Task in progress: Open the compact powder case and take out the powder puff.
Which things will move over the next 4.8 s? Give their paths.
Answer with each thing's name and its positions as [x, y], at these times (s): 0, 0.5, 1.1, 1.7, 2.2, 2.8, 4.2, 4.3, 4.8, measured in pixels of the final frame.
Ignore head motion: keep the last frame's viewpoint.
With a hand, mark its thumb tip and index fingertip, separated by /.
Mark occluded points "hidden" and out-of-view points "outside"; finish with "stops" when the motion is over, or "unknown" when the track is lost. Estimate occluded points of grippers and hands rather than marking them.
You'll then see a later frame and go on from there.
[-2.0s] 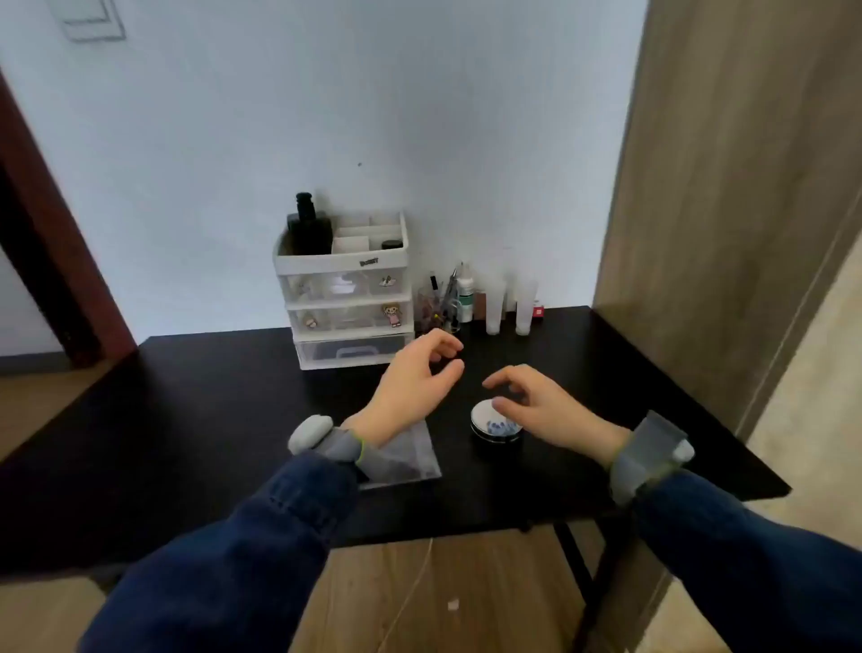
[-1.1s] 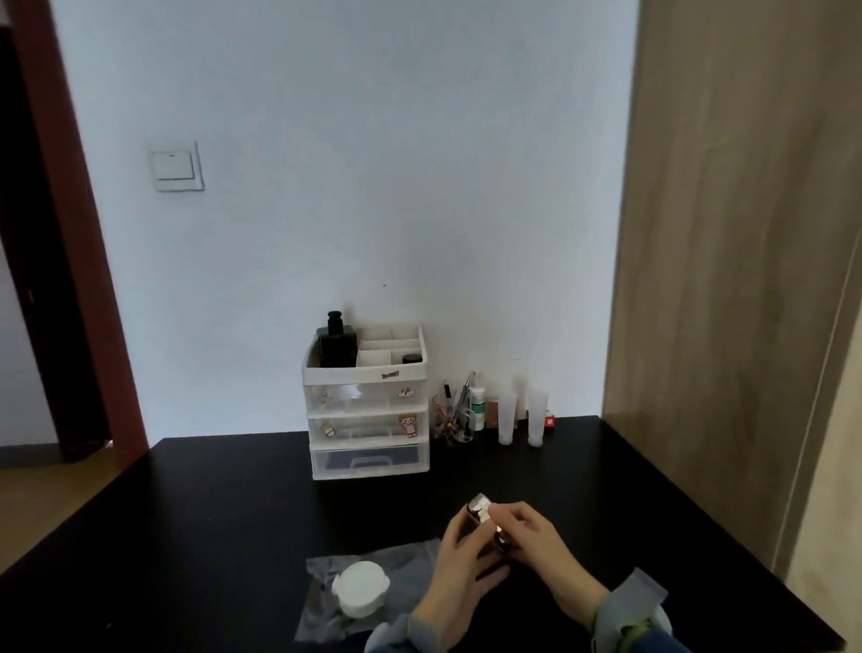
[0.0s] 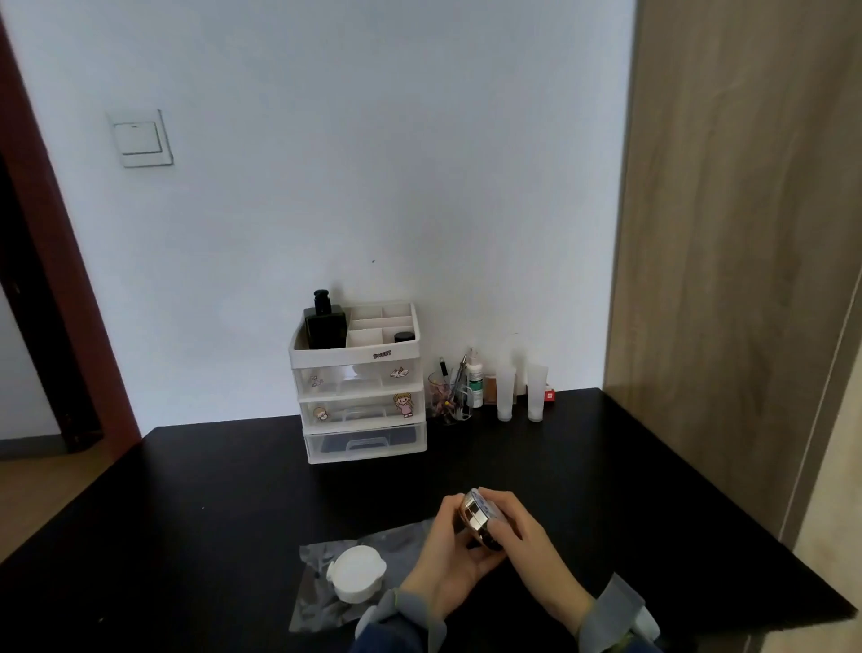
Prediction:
round compact case with blue pattern: [481, 517] [485, 519] [502, 519] [508, 513] [523, 510] [528, 510] [484, 503] [484, 504] [499, 515]
white round powder puff: hidden hidden [488, 516] [470, 505] [482, 504] [487, 502] [518, 503] [519, 503] [532, 533]
left hand: [482, 499]/[497, 504] [483, 506]/[490, 495] [484, 512]/[489, 511] [471, 499]/[489, 509] [476, 502]/[487, 510] [485, 506]/[486, 513] [480, 502]/[482, 500] [483, 507]/[474, 500] [390, 523]/[401, 494]
right hand: [483, 518]/[471, 493] [475, 514]/[471, 492] [547, 480]/[546, 456] [483, 509]/[475, 485] [479, 508]/[488, 478] [483, 503]/[493, 479] [490, 509]/[513, 471] [491, 509]/[515, 472] [510, 537]/[528, 495]

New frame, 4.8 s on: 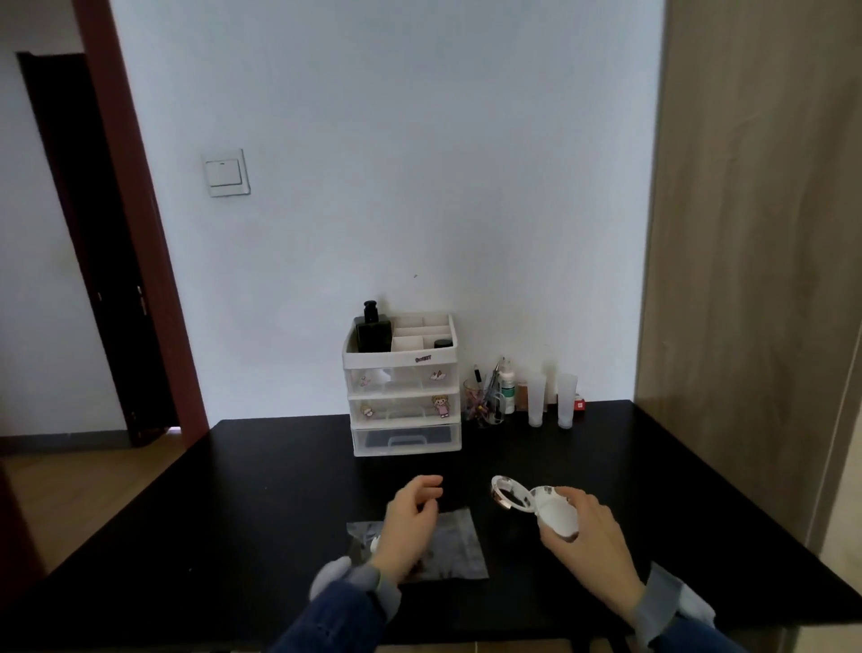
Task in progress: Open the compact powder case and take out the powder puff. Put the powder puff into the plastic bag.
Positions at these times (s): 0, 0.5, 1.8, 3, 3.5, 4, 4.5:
white round powder puff: [558, 518] [558, 544] stops
white round compact powder refill: [399, 542] [399, 542] [399, 542] [400, 542] [412, 552] [417, 551] [417, 545]
clear plastic bag: [431, 547] [423, 542] [415, 542] [420, 544] [416, 545] [411, 546] [401, 541]
left hand: [429, 503]/[439, 480] [416, 526]/[415, 502] [427, 547]/[419, 512] [400, 538]/[387, 488] [396, 546]/[390, 520] [394, 551]/[396, 517] [398, 550]/[397, 516]
right hand: [538, 524]/[555, 488] [533, 548]/[549, 512] [440, 527]/[461, 496] [472, 531]/[467, 524] [451, 528]/[449, 541] [427, 530]/[438, 544] [422, 530]/[423, 527]

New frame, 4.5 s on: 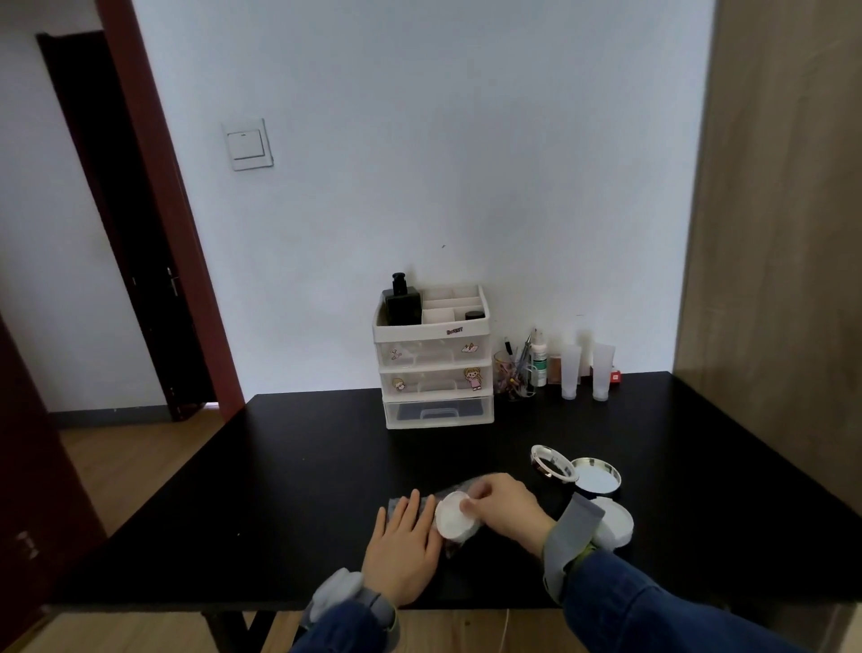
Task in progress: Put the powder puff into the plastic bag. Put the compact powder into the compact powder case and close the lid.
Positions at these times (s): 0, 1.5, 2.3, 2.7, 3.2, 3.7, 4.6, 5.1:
round compact case with blue pattern: [575, 470] [553, 467] [554, 469] [555, 475] [558, 482] stops
white round compact powder refill: [458, 517] [577, 464] [552, 464] [552, 467] [548, 472] [550, 471] stops
left hand: [438, 522]/[434, 488] [557, 468]/[549, 452] [556, 463]/[540, 446] [557, 476]/[543, 448] [555, 478]/[544, 455] [543, 467]/[539, 451] [560, 474]/[544, 450] [563, 476]/[542, 447]
right hand: [461, 502]/[463, 499] [595, 461]/[581, 460] [568, 464]/[556, 457] [558, 447]/[543, 435] [547, 454]/[535, 453] [550, 447]/[537, 452] [548, 453]/[534, 456] [553, 448]/[539, 448]

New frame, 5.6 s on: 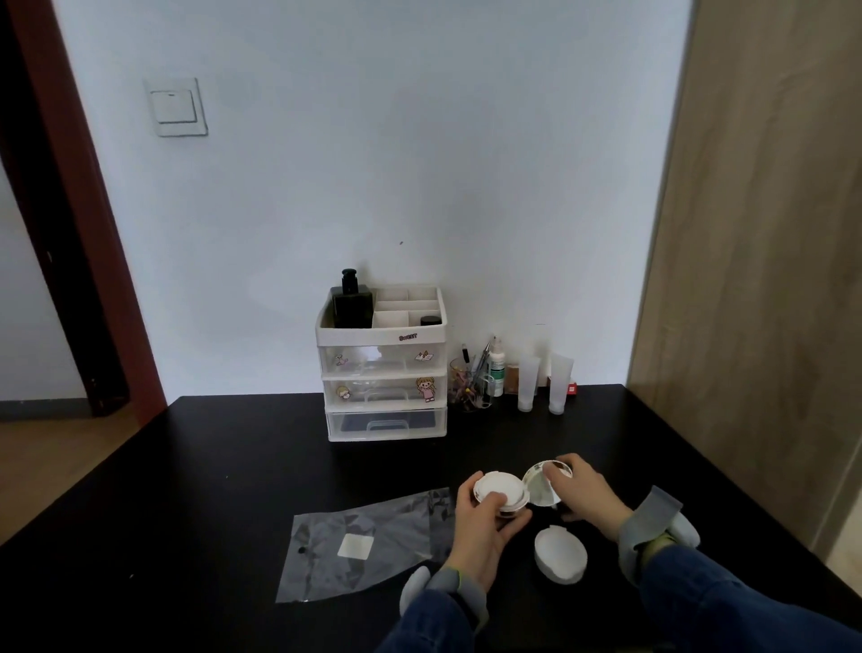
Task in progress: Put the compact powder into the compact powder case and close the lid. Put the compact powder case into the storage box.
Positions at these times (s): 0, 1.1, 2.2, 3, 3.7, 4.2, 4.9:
round compact case with blue pattern: [524, 491] [541, 501] [511, 505] [516, 492] [487, 406] [397, 299] [382, 304]
left hand: [506, 499]/[489, 472] [539, 484]/[533, 488] [476, 468]/[499, 484] [508, 490]/[495, 477] [443, 503]/[438, 459] [462, 601]/[443, 563] [467, 550]/[448, 528]
right hand: [547, 465]/[553, 463] [565, 463]/[548, 463] [497, 467]/[497, 490] [501, 506]/[507, 467] [473, 420]/[495, 393] [389, 320]/[407, 289] [374, 320]/[389, 297]

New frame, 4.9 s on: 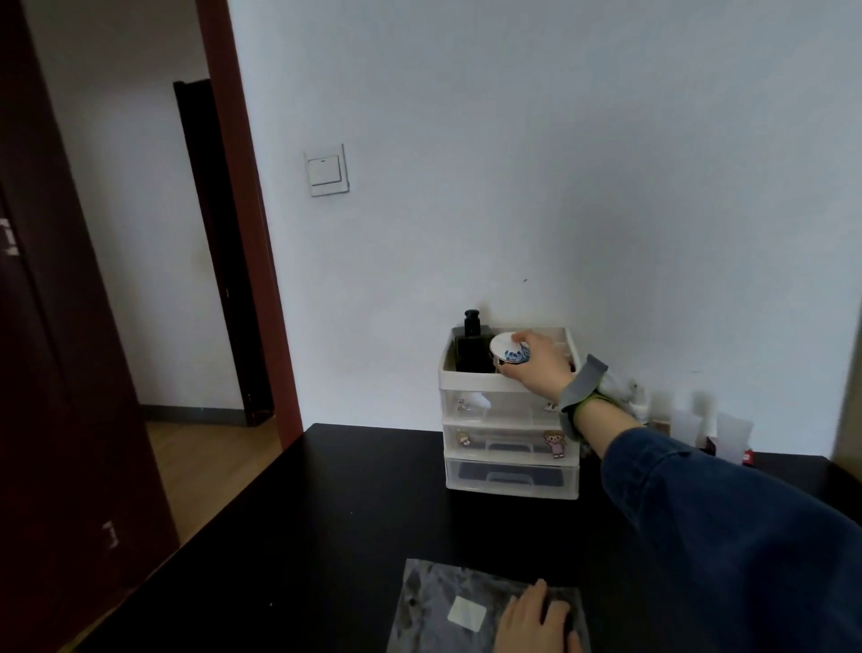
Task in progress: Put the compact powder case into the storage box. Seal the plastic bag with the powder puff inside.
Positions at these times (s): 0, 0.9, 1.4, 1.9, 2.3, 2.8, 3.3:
white round powder puff: hidden outside [606, 603] [593, 604] [587, 587] [593, 575] [579, 586]
clear plastic bag: [478, 615] [470, 614] [481, 598] [485, 578] [500, 571] [515, 585] [545, 599]
left hand: outside/[592, 628] [568, 629]/[538, 585] [563, 606]/[561, 611] [567, 594]/[574, 594] [555, 562]/[566, 569] [576, 564]/[585, 571] [558, 567]/[564, 579]
right hand: [498, 365]/[514, 339] outside/[702, 639] outside/[588, 574] [585, 642]/[581, 596] [624, 650]/[588, 564] [639, 636]/[626, 611] [627, 619]/[620, 608]

